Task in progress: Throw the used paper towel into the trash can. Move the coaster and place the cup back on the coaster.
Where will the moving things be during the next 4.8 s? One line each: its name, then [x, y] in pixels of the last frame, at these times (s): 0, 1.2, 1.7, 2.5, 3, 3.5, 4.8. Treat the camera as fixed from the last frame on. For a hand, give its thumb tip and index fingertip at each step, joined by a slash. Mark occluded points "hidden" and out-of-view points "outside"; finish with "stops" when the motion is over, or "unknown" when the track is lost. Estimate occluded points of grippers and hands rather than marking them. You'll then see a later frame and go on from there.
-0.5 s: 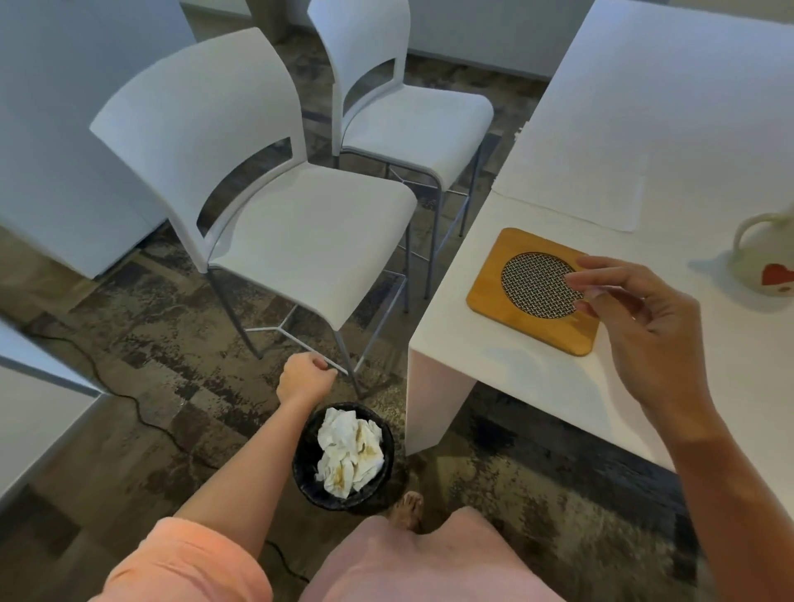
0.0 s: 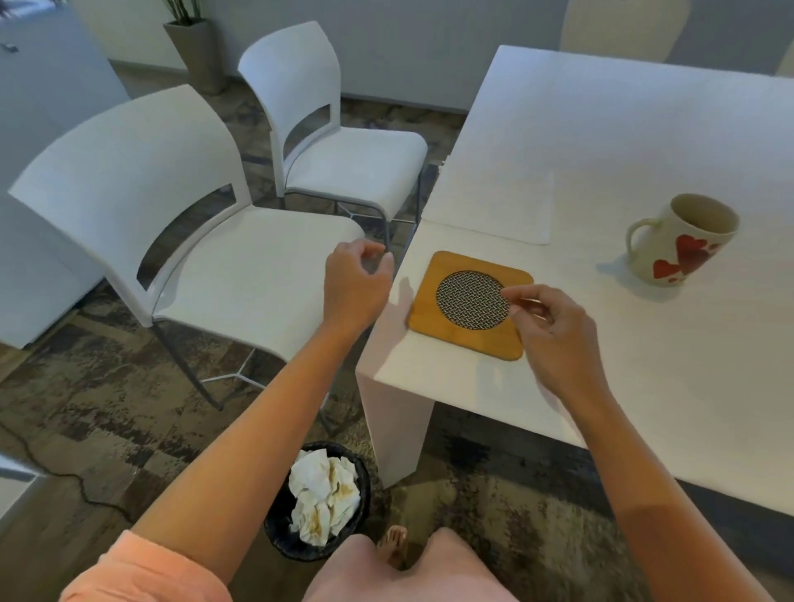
square wooden coaster with mesh center: [471, 303] [510, 307] [593, 332] [622, 351] [617, 358] stops
left hand: [387, 253]/[386, 251] [495, 265]/[461, 268] [575, 277]/[527, 284] [612, 296]/[570, 304] [607, 297]/[555, 294] [642, 244]/[620, 215] [663, 219]/[655, 224]
right hand: [514, 305]/[504, 290] [557, 332]/[582, 295] [671, 358]/[685, 328] [706, 367]/[713, 347] [701, 347]/[719, 326] [678, 267]/[739, 240] [668, 261]/[708, 229]

